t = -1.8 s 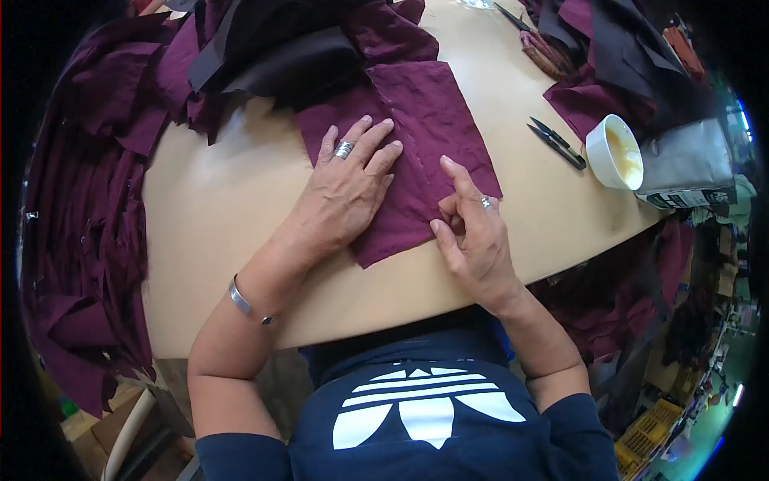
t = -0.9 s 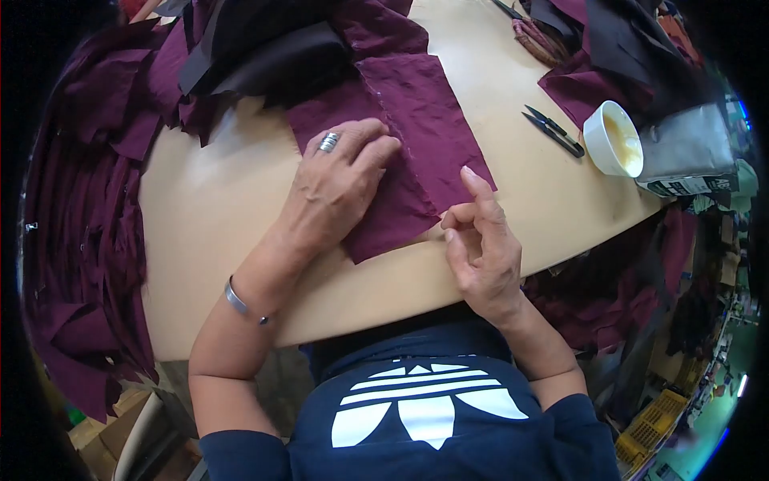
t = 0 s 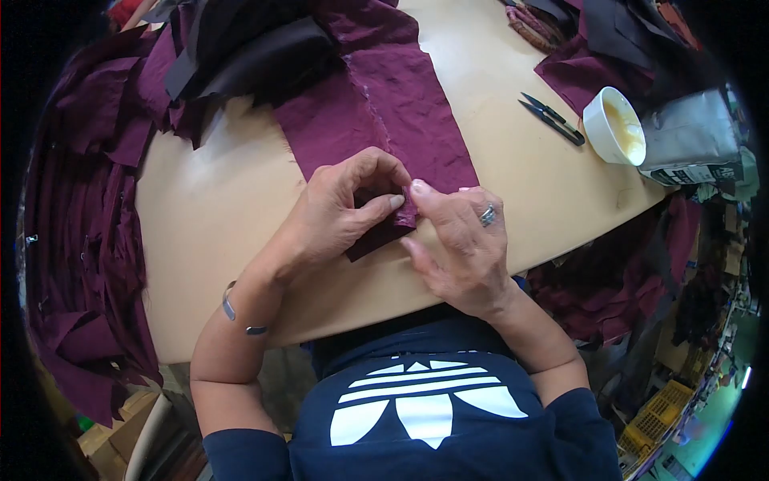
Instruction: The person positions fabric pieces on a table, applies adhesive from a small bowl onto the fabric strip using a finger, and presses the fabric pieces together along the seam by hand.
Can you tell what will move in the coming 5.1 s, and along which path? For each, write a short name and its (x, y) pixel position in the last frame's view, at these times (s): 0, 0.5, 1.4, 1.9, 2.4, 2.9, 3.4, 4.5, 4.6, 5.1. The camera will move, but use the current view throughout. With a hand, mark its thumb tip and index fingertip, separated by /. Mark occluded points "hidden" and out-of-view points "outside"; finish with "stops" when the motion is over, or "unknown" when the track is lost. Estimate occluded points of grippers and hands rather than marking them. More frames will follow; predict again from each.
left hand: (398, 198)/(404, 180) (370, 159)/(373, 142) (359, 136)/(367, 105) (371, 206)/(403, 181) (370, 205)/(411, 174) (385, 218)/(425, 191) (375, 211)/(413, 177) (369, 188)/(396, 159) (363, 188)/(399, 156) (361, 185)/(400, 153)
right hand: (419, 234)/(414, 182) (442, 135)/(456, 69) (446, 101)/(440, 56) (462, 138)/(456, 77) (472, 151)/(458, 100) (470, 152)/(454, 107) (436, 229)/(404, 204) (466, 160)/(469, 109) (471, 116)/(488, 60) (456, 112)/(444, 58)

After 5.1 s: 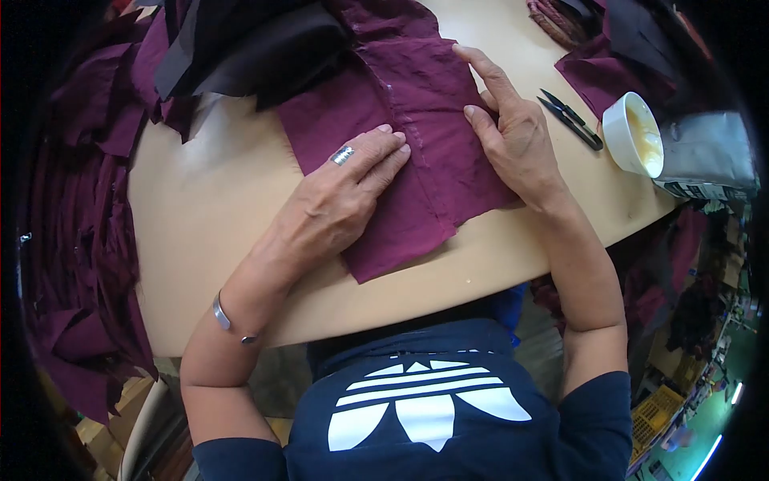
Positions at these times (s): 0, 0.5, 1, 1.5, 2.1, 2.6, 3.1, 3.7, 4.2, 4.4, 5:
maroon and dark grey sewn fabric piece: (364, 72) (366, 73) (364, 69) (366, 68) (369, 63) (367, 58) (375, 55) (373, 47) stops
left hand: (362, 183)/(406, 150) (387, 208)/(437, 198) (358, 160)/(394, 127) (367, 168)/(415, 152) (355, 131)/(388, 100) (342, 116)/(382, 91) (354, 109)/(386, 81) (339, 89)/(366, 63) (342, 88)/(370, 65) (344, 92)/(372, 68) (343, 91)/(373, 71)
right hand: (470, 107)/(461, 46) (469, 110)/(457, 53) (454, 74)/(451, 16) (457, 79)/(443, 27) (450, 64)/(438, 13) (450, 66)/(435, 15) (441, 39)/outside (423, 36)/outside (425, 22)/outside (423, 22)/outside (438, 17)/outside

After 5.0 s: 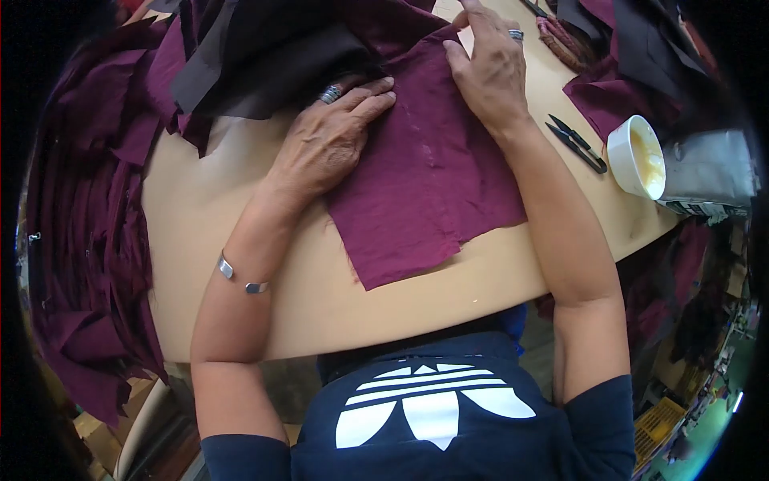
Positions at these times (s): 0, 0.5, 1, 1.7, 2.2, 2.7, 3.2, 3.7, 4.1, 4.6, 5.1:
maroon and dark grey sewn fabric piece: (390, 69) (386, 79) (379, 74) (370, 75) (368, 75) (371, 77) (370, 87) (378, 80) (377, 92) stops
left hand: (361, 115)/(390, 96) (385, 40)/(373, 15) (377, 32)/(363, 30) (379, 30)/(370, 28) (378, 34)/(368, 34) (385, 35)/(374, 33) (385, 67)/(368, 34) (392, 85)/(368, 36) (381, 64)/(373, 38) (381, 72)/(376, 40) unknown
right hand: (453, 43)/outside (401, 122)/(386, 104) (401, 122)/(389, 106) (398, 114)/(387, 96) (391, 108)/(382, 92) (446, 197)/(419, 175) (437, 241)/(420, 218) (435, 249)/(427, 231) (433, 249)/(423, 235) (407, 111)/(388, 91) (421, 150)/(393, 127)

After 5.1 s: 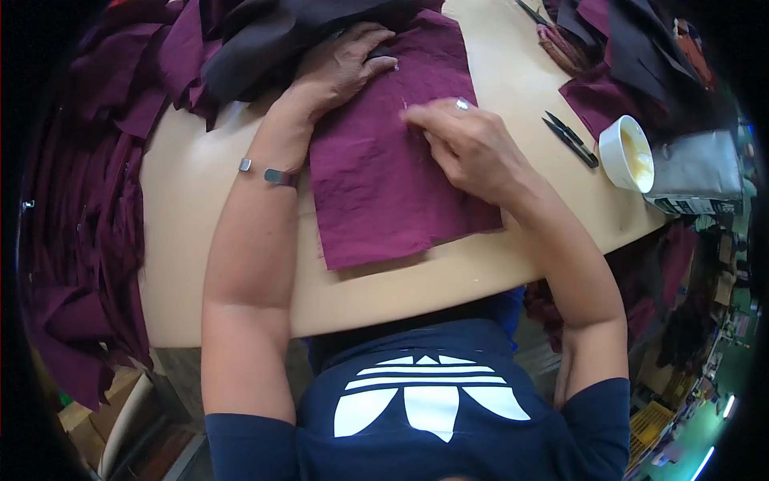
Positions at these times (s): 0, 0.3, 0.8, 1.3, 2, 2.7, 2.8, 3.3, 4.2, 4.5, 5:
right hand: (429, 133)/(405, 110) (419, 147)/(395, 120) (436, 285)/(413, 266) (621, 175)/(640, 135) (632, 205)/(649, 188) (421, 79)/(389, 64) (419, 78)/(389, 63) (425, 121)/(401, 110) (452, 215)/(416, 189) (446, 234)/(424, 200) (467, 260)/(432, 247)

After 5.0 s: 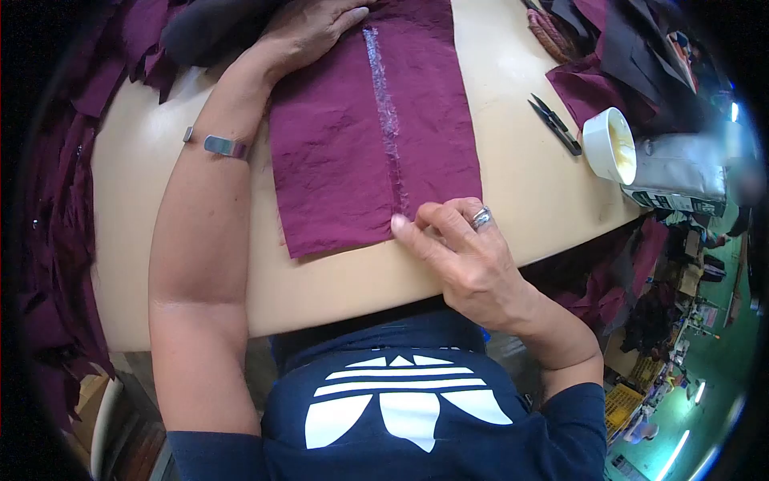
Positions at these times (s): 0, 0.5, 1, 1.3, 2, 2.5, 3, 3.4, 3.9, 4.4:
right hand: (446, 247)/(408, 232) (606, 192)/(622, 154) (618, 195)/(633, 175) (488, 78)/(460, 61) (396, 57)/(364, 55) (406, 120)/(371, 111) (408, 211)/(392, 185) (415, 230)/(391, 207) (415, 54)/(382, 43) (395, 44)/(364, 31)

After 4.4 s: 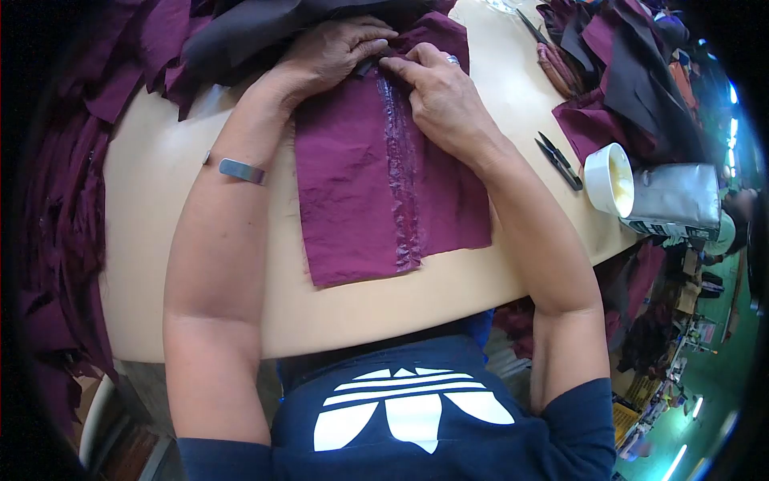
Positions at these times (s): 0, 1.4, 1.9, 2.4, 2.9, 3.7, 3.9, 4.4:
maroon and dark grey sewn fabric piece: (364, 83) (366, 64) (353, 41) (366, 77) (278, 104) (306, 138) (367, 140) (305, 73)
left hand: (388, 43)/(392, 32) (380, 44)/(388, 33) (367, 23)/outside (340, 123)/(372, 93) (149, 131)/(126, 60) (90, 79)/(98, 66) (303, 167)/(330, 78) (225, 119)/(256, 90)
right hand: (415, 82)/(385, 67) (444, 266)/(412, 258) (512, 90)/(526, 44) (577, 90)/(617, 58) (537, 98)/(587, 51) (526, 91)/(545, 45) (534, 98)/(529, 56) (451, 174)/(458, 73)

